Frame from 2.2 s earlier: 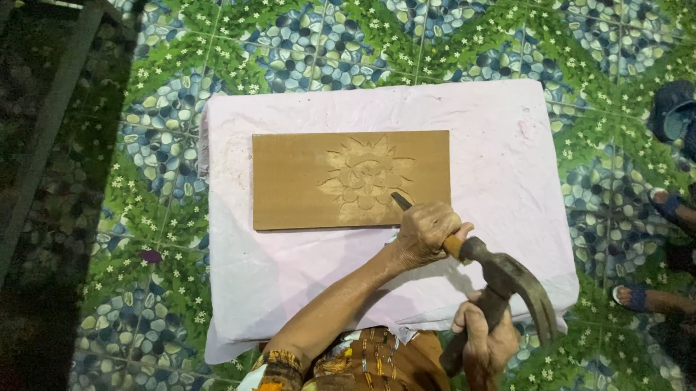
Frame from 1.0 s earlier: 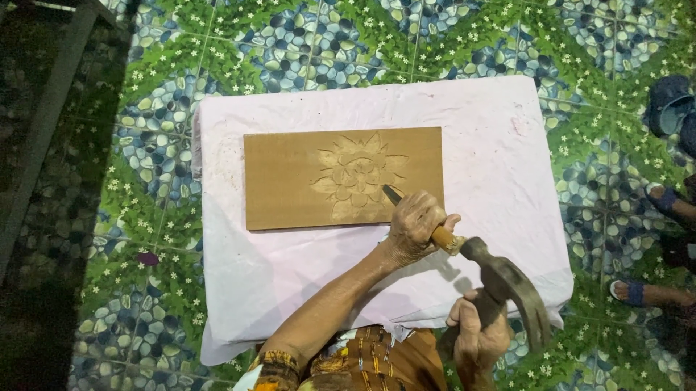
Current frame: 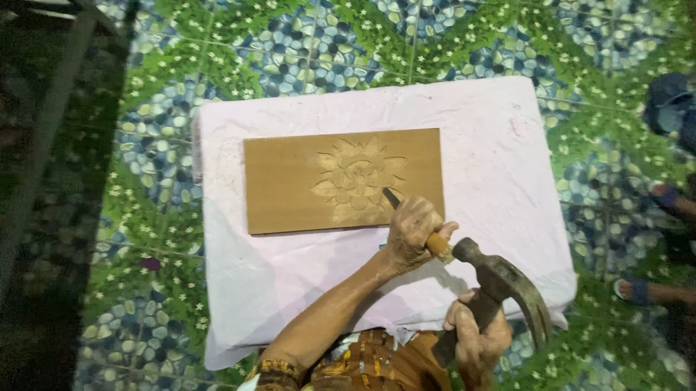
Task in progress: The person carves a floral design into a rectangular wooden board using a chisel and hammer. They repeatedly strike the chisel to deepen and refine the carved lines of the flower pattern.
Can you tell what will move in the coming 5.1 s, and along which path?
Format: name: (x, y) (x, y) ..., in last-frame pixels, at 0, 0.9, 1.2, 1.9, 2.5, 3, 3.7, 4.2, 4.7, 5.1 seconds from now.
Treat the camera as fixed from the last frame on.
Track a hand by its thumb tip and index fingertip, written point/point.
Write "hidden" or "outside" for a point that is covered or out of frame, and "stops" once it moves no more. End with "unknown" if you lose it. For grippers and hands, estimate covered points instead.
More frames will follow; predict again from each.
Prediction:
claw hammer: (489, 296) (489, 301) (486, 304) (522, 306) (512, 311) (504, 313) (515, 313) (528, 320) (509, 305) (519, 308)
wooden-handled chisel: (420, 226) (420, 235) (418, 233) (445, 236) (441, 232) (440, 231) (441, 231) (441, 228) (435, 223) (433, 224)
left hand: (451, 221)/(432, 232) (451, 227)/(432, 241) (452, 229)/(433, 241) (481, 235)/(461, 241) (480, 232)/(459, 237) (478, 229)/(460, 235) (477, 229)/(460, 236) (477, 225)/(460, 233) (471, 221)/(455, 228) (472, 228)/(452, 230)
right hand: (463, 310)/(458, 300) (462, 306)/(460, 307) (456, 307)/(461, 303) (488, 308)/(490, 304) (481, 313)/(485, 309) (475, 314)/(476, 316) (480, 313)/(486, 315) (487, 320)/(486, 320) (489, 314)/(484, 318) (487, 316)/(490, 321)

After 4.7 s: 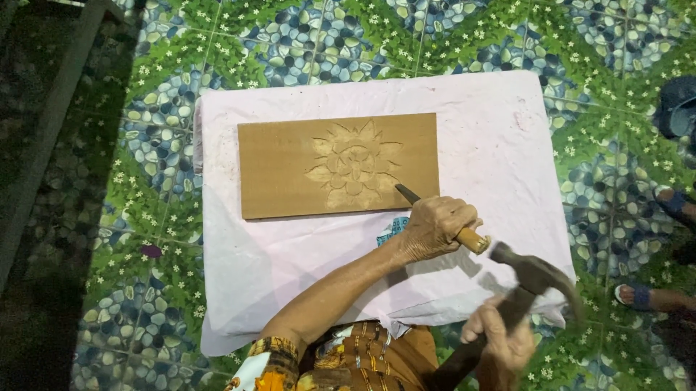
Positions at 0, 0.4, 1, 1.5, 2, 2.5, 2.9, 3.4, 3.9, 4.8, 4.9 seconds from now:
claw hammer: (517, 302) (526, 305) (465, 210) (454, 235) (460, 281) (464, 306) (466, 276) (471, 273) (469, 271) (479, 285) (479, 285)
wooden-handled chisel: (443, 217) (441, 218) (239, 205) (240, 230) (239, 247) (241, 248) (441, 279) (455, 269) (448, 269) (449, 283) (451, 282)
carved wooden board: (338, 166) (338, 166) (333, 162) (336, 190) (342, 204) (352, 201) stops
left hand: (479, 216)/(463, 223) (481, 223)/(460, 224) (260, 196)/(232, 172) (265, 226)/(245, 214) (258, 253)/(241, 209) (275, 226)/(258, 222) (484, 305)/(460, 294) (483, 297)/(475, 284) (475, 312)/(467, 282) (466, 323)/(461, 295) (462, 320)/(460, 290)
right hand: (495, 311)/(490, 314) (493, 312)/(496, 317) (447, 199)/(449, 190) (437, 227)/(442, 211) (445, 288)/(441, 279) (448, 317)/(444, 310) (457, 278)/(448, 273) (463, 284)/(460, 278) (461, 279)/(462, 272) (470, 274)/(464, 274) (469, 274)/(463, 270)

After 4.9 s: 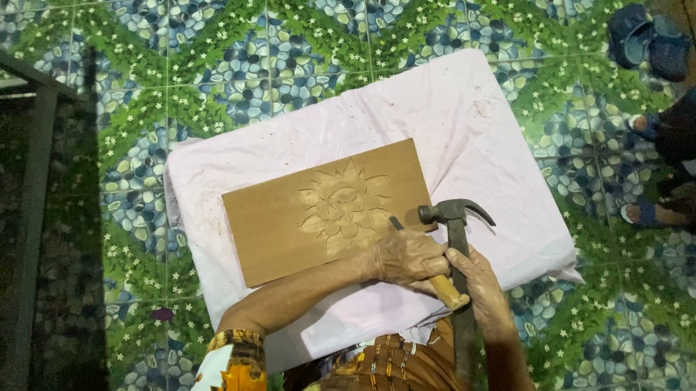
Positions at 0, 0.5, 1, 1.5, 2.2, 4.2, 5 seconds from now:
claw hammer: (459, 258) (464, 257) (530, 324) (536, 334) (535, 339) (509, 316) (503, 314)
wooden-handled chisel: (427, 263) (427, 257) (428, 256) (424, 254) (422, 246) stops
left hand: (446, 297)/(439, 269) (450, 289)/(437, 262) (451, 288)/(438, 263) (446, 283)/(435, 256) (443, 276)/(433, 247) (443, 275)/(429, 250) (443, 267)/(426, 247)
right hand: (447, 251)/(441, 248) (454, 250)/(447, 236) (508, 328)/(506, 321) (505, 338)/(507, 333) (505, 340)/(501, 337) (516, 326)/(495, 331) (501, 324)/(490, 326)

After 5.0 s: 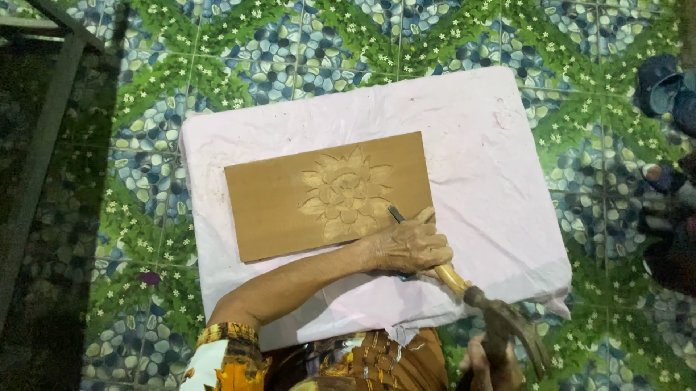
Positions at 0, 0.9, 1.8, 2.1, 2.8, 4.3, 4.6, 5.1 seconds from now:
claw hammer: (497, 337) (497, 258) (446, 240) (459, 263) (439, 236) (565, 285) (562, 288) (569, 290)
wooden-handled chisel: (428, 252) (361, 255) (240, 243) (232, 239) (234, 255) (190, 255) (186, 257) (248, 275)
carved wooden board: (331, 197) (331, 197) (327, 198) (321, 198) (313, 192) (304, 193) stops
crumpled blue paper scrap: hidden (413, 252) (413, 252) (413, 252) (402, 240) (388, 240) stops
left hand: (452, 277)/(437, 255) (394, 260)/(381, 259) (269, 241)/(249, 218) (252, 238)/(231, 226) (276, 254)/(233, 226) (194, 266)/(191, 257) (190, 267)/(186, 255) (268, 268)/(268, 255)
right hand: (494, 345)/(481, 346) (485, 248)/(481, 236) (432, 224)/(435, 209) (445, 258)/(440, 255) (422, 227)/(424, 222) (546, 266)/(563, 259) (542, 275)/(559, 270) (545, 287)/(565, 287)

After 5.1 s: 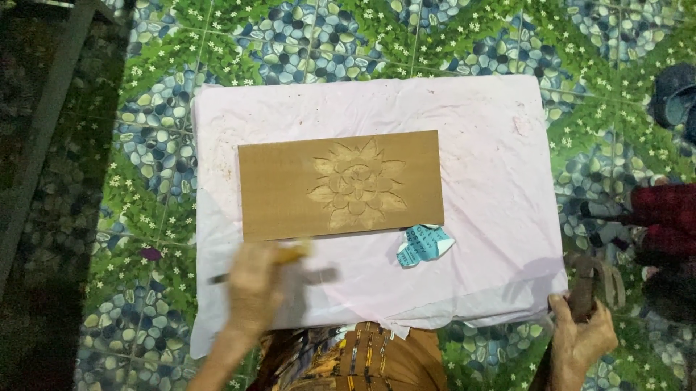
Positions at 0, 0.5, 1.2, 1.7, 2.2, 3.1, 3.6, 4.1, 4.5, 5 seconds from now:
claw hammer: (580, 301) (516, 291) (459, 289) (457, 292) (457, 292) (548, 258) (547, 248) (565, 238) (541, 243) (560, 235)
wooden-handled chisel: (261, 264) (396, 278) (475, 231) (462, 211) (460, 204) (456, 199) (453, 201) (452, 198) stops
left hand: (281, 258)/(282, 245) (414, 283)/(407, 280) (511, 250)/(492, 230) (498, 227)/(479, 209) (495, 214)/(479, 198) (485, 205)/(466, 194) (481, 205)/(462, 196) stops
right hand: (556, 296)/(575, 297) (503, 284)/(504, 277) (449, 292)/(441, 287) (448, 294)/(439, 287) (448, 296)/(440, 288) (543, 243)/(536, 242) (545, 227)/(541, 225) (551, 219)/(547, 217) (535, 224)/(535, 222) (542, 220)/(543, 220)

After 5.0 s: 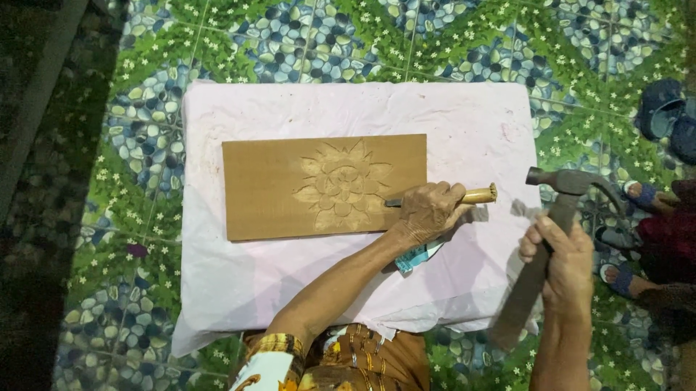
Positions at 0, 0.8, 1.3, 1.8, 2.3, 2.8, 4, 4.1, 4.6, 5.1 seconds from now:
claw hammer: (549, 237) (536, 250) (538, 266) (527, 273) (537, 271) (527, 276) (508, 282) (518, 281) (523, 281) (524, 284)
wooden-handled chisel: (442, 199) (441, 200) (441, 213) (438, 217) (436, 214) (432, 212) (426, 214) (427, 211) (426, 211) (427, 217)
left hand: (469, 205)/(455, 196) (473, 210)/(453, 199) (478, 228)/(449, 214) (472, 240)/(444, 219) (472, 233)/(444, 215) (468, 233)/(441, 215) (466, 235)/(437, 216) (465, 235)/(436, 215) (461, 235)/(431, 215) (467, 241)/(436, 220)
right hand: (533, 222)/(534, 222) (523, 233)/(526, 229) (529, 251)/(522, 246) (517, 262)/(513, 257) (529, 257)/(522, 254) (522, 261)/(515, 258) (501, 271)/(501, 257) (510, 272)/(506, 269) (516, 267)/(510, 266) (515, 277)/(509, 268)

